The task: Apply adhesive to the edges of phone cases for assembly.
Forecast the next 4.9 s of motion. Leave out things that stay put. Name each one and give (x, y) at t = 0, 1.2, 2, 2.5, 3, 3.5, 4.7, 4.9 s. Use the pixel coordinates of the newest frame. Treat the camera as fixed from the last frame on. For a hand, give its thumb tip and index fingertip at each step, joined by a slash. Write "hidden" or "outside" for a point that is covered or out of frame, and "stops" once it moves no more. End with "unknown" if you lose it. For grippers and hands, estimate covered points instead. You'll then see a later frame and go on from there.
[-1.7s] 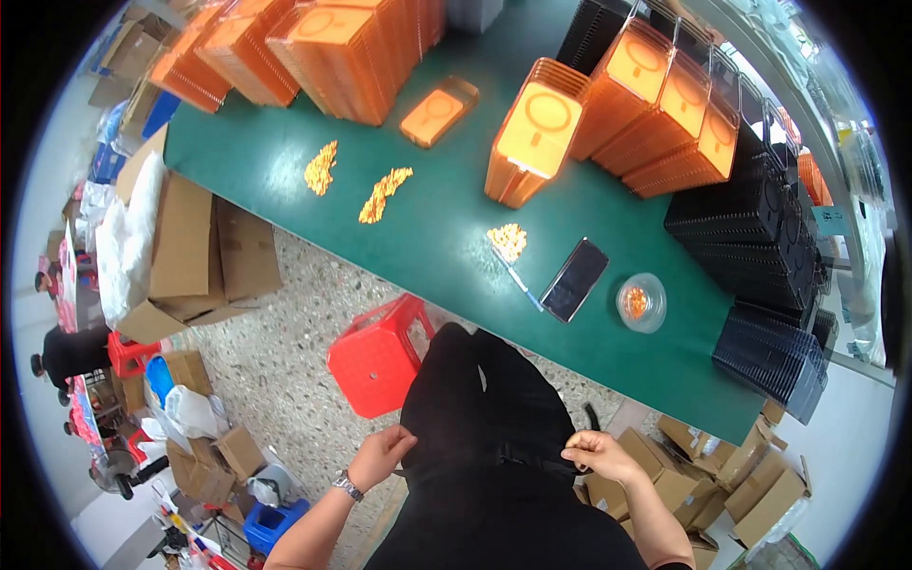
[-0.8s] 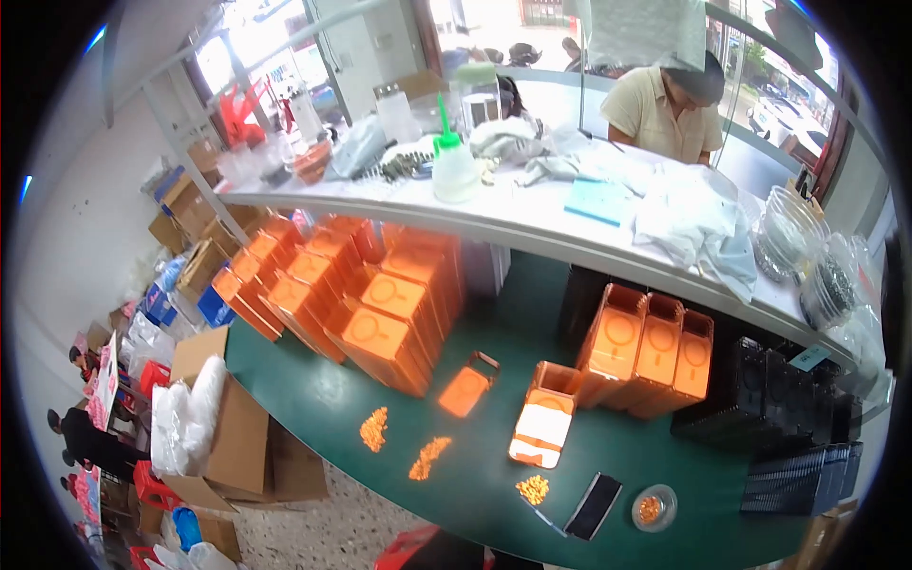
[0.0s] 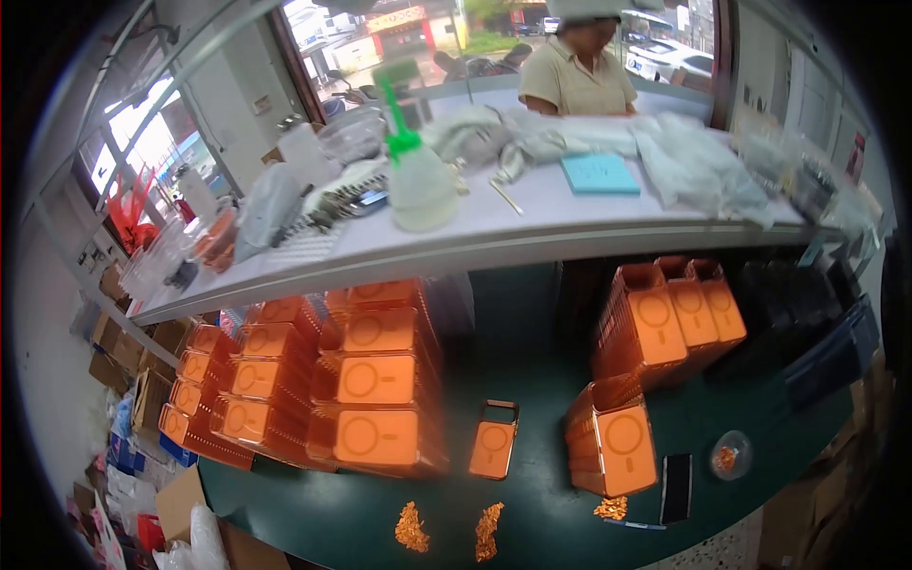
orange phone case with clear rim: (624, 442) (624, 442) (624, 442) (576, 401) outside outside outside outside
light blue pen-shaped tool: (637, 524) (637, 524) (637, 524) (612, 525) (648, 522) (637, 508) (597, 551) (588, 561)
left hand: outside outside (645, 456)/(615, 401) (625, 401)/(598, 332) outside/(514, 546) (555, 568)/(559, 563) (578, 553)/(572, 552) (573, 554)/(564, 555)
right hand: outside (559, 528)/(555, 518) (614, 525)/(619, 516) (609, 530)/(614, 524) (639, 524)/(642, 517) (627, 508)/(633, 505) (598, 548)/(596, 544) (590, 553)/(586, 549)

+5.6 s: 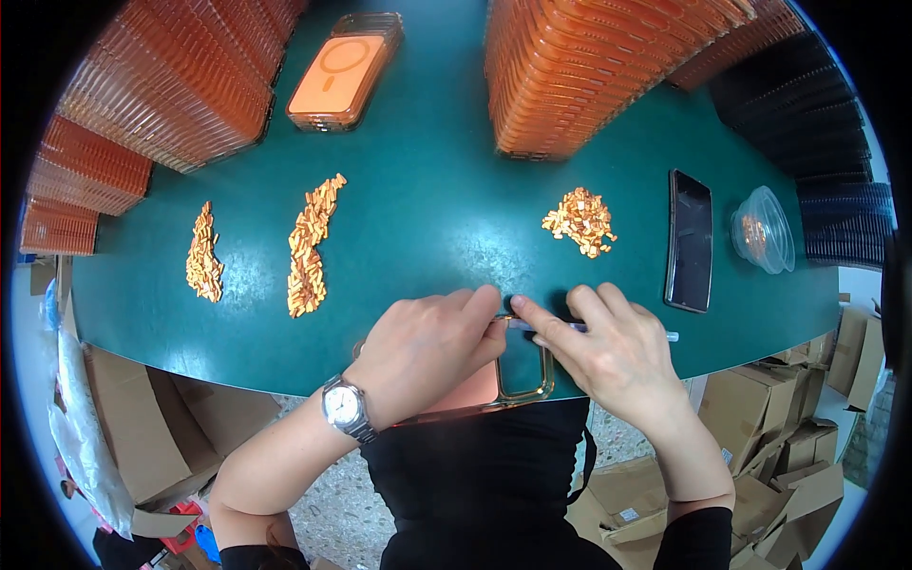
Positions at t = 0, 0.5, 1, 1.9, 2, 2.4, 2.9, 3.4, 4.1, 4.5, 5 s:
orange phone case with clear rim: (482, 379) (495, 380) (498, 381) (447, 390) (445, 387) (427, 373) (460, 379) (455, 396) (443, 387) (440, 393) (447, 394)
light blue pen-shaped tool: (577, 329) (575, 334) (594, 335) (395, 174) (395, 170) (474, 229) (534, 304) (510, 317) (513, 290) (515, 304) (507, 327)
left hand: (496, 328)/(469, 323) (513, 328)/(481, 326) (513, 330)/(488, 323) (412, 356)/(411, 348) (411, 353)/(410, 347) (388, 339)/(390, 336) (448, 324)/(447, 320) (438, 341)/(436, 344) (413, 340)/(411, 340) stops
right hand: (550, 342)/(523, 302) (540, 333)/(533, 300) (558, 342)/(533, 305) (368, 176)/(376, 168) (370, 174)/(380, 165) (410, 241)/(419, 242) (499, 326)/(491, 313) (479, 331)/(485, 324) (479, 300)/(470, 289) (473, 298)/(464, 291) (458, 334)/(455, 327)

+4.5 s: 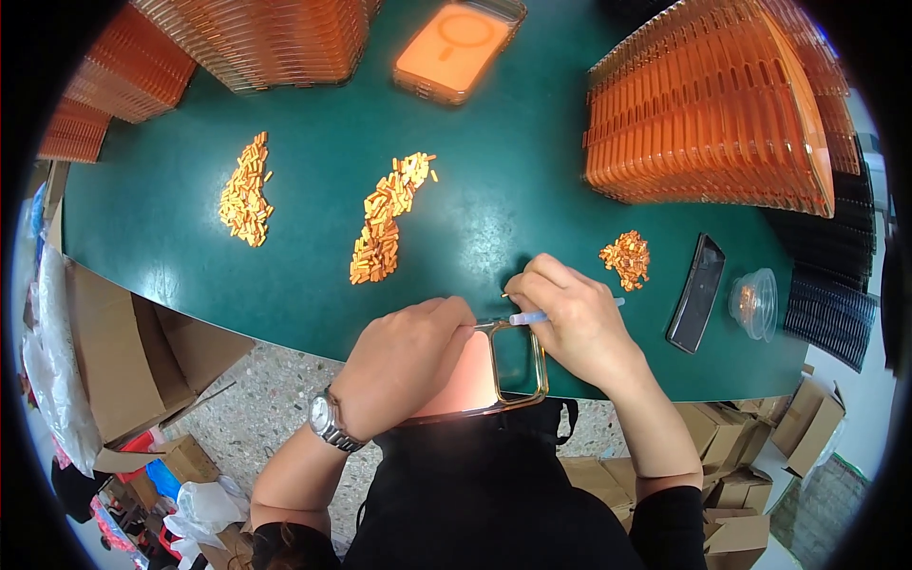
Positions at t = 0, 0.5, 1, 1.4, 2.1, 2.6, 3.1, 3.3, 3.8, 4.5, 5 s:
orange phone case with clear rim: (467, 373) (471, 376) (474, 379) (478, 377) (488, 379) (444, 386) (435, 378) (456, 389) (491, 383) (500, 392) (490, 394)
light blue pen-shaped tool: (556, 312) (546, 332) (552, 327) (562, 326) (571, 328) (342, 162) (358, 164) (496, 346) (569, 338) (579, 337) (606, 326)
left hand: (462, 331)/(455, 329) (463, 326)/(453, 325) (476, 330)/(454, 330) (474, 330)/(455, 332) (468, 339)/(462, 337) (416, 344)/(418, 337) (406, 336)/(416, 331) (439, 342)/(447, 334) (482, 343)/(475, 339) (490, 350)/(473, 350) (479, 366)/(473, 348)
right hand: (523, 298)/(518, 291) (504, 328)/(508, 323) (505, 336)/(508, 304) (509, 337)/(498, 304) (505, 339)/(500, 317) (308, 171)/(301, 161) (334, 192)/(337, 183) (462, 324)/(459, 317) (521, 346)/(526, 340) (522, 350)/(510, 312) (510, 353)/(507, 327)

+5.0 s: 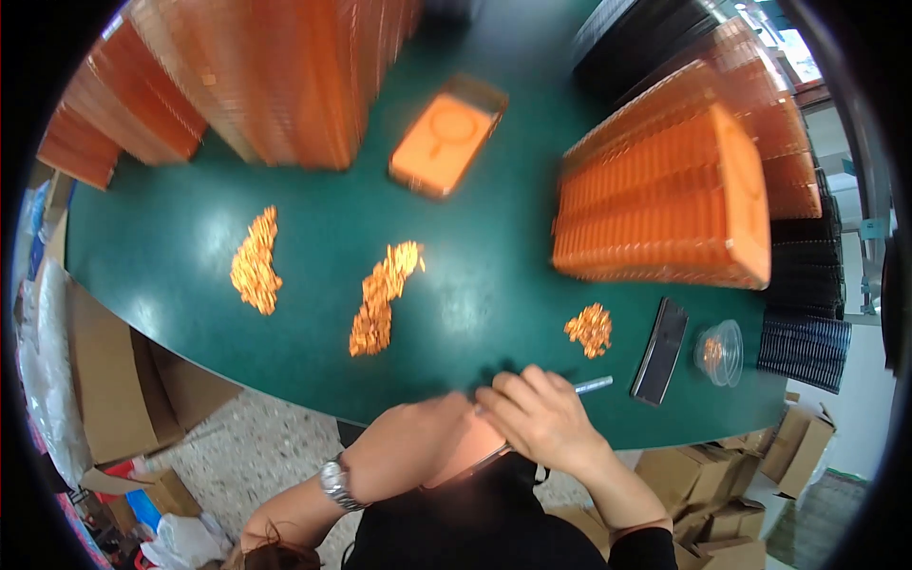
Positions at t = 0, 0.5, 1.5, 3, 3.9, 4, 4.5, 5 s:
orange phone case with clear rim: (470, 450) (473, 134) (453, 126) stops
orange phone case with clear rim: (741, 185) (741, 185) (741, 185) (420, 430) (432, 426) (444, 420) (459, 418) (452, 427)
light blue pen-shaped tool: (573, 390) (603, 390) (561, 409) (334, 264) (483, 354) (499, 357) (537, 367) (510, 380)
left hand: (460, 426)/(454, 411) (483, 188)/(441, 99) (515, 142)/(488, 42) (392, 424)/(392, 402) (412, 366)/(414, 366) (429, 367)/(429, 368) (453, 381)/(452, 375) (447, 389)/(432, 385)
right hand: (487, 415)/(485, 393) (546, 390)/(567, 367) (487, 403)/(496, 388) (304, 276)/(303, 268) (441, 369)/(439, 362) (455, 374)/(451, 362) (490, 383)/(494, 373) (472, 390)/(475, 380)

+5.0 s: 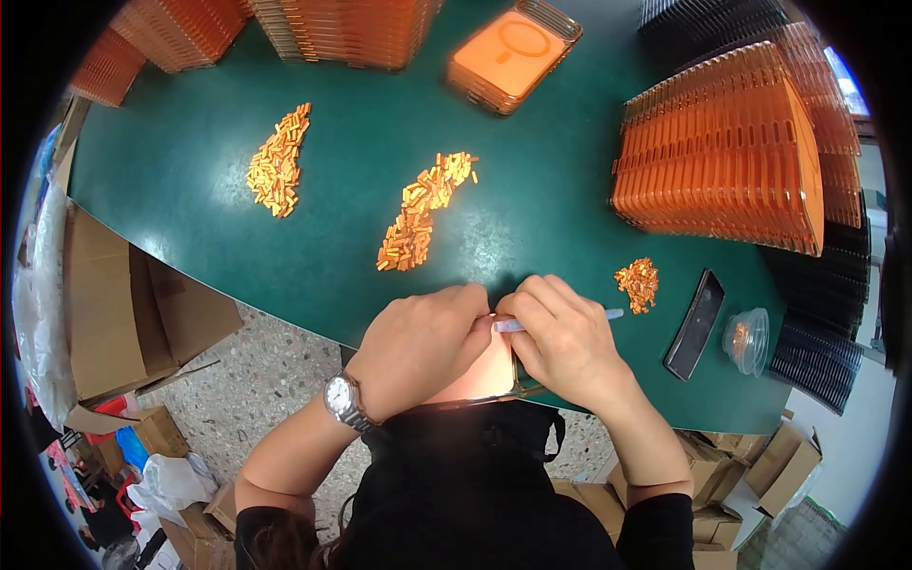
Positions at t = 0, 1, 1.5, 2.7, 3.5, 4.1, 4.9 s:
orange phone case with clear rim: (479, 370) (487, 381) (481, 386) (458, 373) (456, 362) (457, 373) (401, 357)
light blue pen-shaped tool: (553, 321) (558, 334) (489, 257) (555, 325) (570, 333) (580, 351) (641, 333)
left hand: (482, 323)/(465, 317) (456, 338)/(452, 335) (460, 347)/(440, 344) (463, 336)/(440, 329) (466, 331)/(443, 331) (450, 351)/(472, 326) (401, 309)/(413, 306)
right hand: (509, 328)/(515, 316) (505, 345)/(485, 313) (458, 254)/(448, 235) (497, 339)/(486, 328) (481, 335)/(479, 318) (537, 354)/(554, 305) (613, 306)/(617, 300)

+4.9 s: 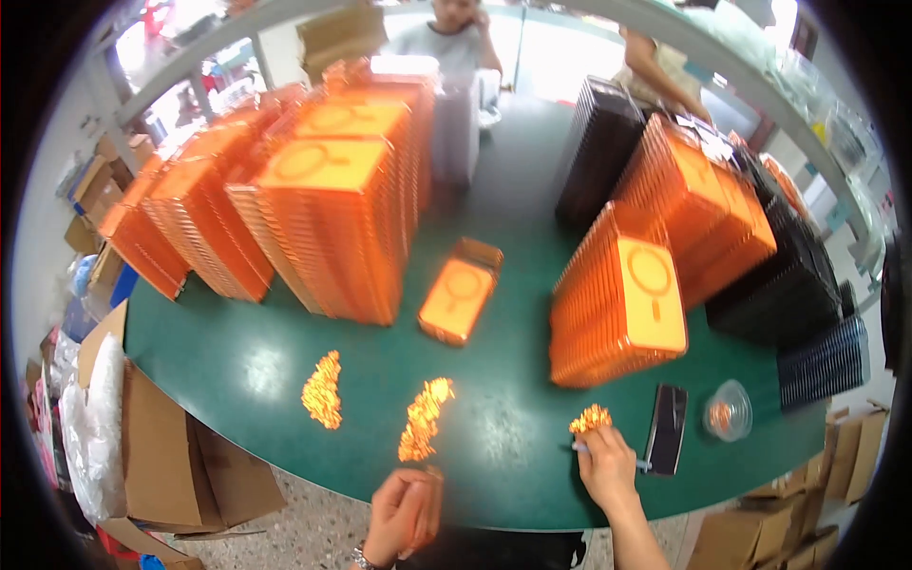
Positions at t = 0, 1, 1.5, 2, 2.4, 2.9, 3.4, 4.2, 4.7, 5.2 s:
orange phone case with clear rim: (423, 513) (465, 525) (486, 505) (491, 514) (493, 513) (496, 517) (488, 521) (499, 507) (473, 296) (462, 283)
light blue pen-shaped tool: (610, 456) (607, 452) (599, 438) (597, 443) (561, 479) (552, 479) (564, 477) (600, 469) (577, 483) (574, 482)
left hand: (417, 481)/(425, 479) (464, 497)/(470, 491) (481, 477)/(480, 474) (485, 486)/(484, 482) (491, 483)/(488, 481) (498, 484)/(483, 485) (494, 488)/(484, 488) (490, 546)/(480, 495) (476, 338)/(440, 282) (462, 328)/(436, 260)
right hand: (582, 445)/(582, 440) (579, 444)/(580, 439) (578, 435)/(582, 431) (579, 442)/(584, 439) (533, 487)/(535, 477) (524, 487)/(519, 478) (521, 489)/(511, 463) (530, 496)/(542, 477) (534, 482)/(539, 464) (528, 479)/(535, 465)

